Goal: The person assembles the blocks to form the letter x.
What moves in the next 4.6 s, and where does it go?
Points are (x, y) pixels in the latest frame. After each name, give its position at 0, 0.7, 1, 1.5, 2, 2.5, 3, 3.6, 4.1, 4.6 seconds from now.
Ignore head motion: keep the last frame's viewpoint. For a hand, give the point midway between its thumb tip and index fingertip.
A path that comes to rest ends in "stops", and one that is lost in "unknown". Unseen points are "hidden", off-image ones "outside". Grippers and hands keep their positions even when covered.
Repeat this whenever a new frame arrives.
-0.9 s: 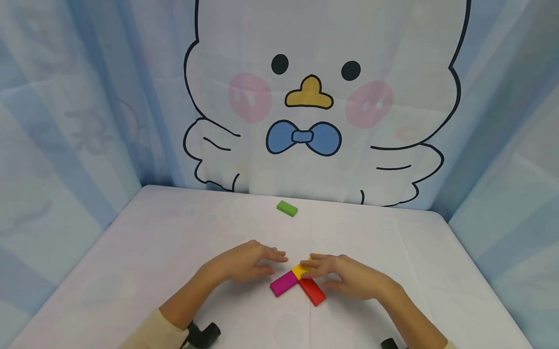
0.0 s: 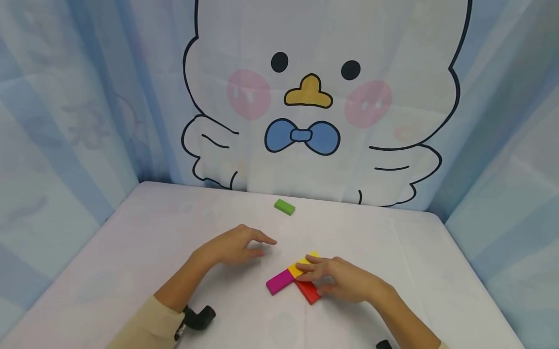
green rectangular block: (285, 207) (285, 207) (285, 207) (285, 207) (285, 207) (285, 208) (285, 207) (283, 209) (281, 215) (280, 226)
left hand: (272, 248) (272, 218) (274, 210) (279, 205) (284, 205) (286, 206) (286, 207) (284, 208) (283, 213) (283, 224)

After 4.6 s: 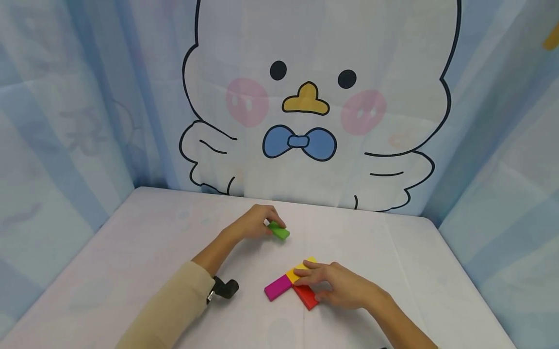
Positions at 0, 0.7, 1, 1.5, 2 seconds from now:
green rectangular block: (279, 231) (281, 249) (282, 255) (282, 260) (283, 262)
left hand: (280, 229) (284, 247) (285, 253) (285, 259) (287, 261)

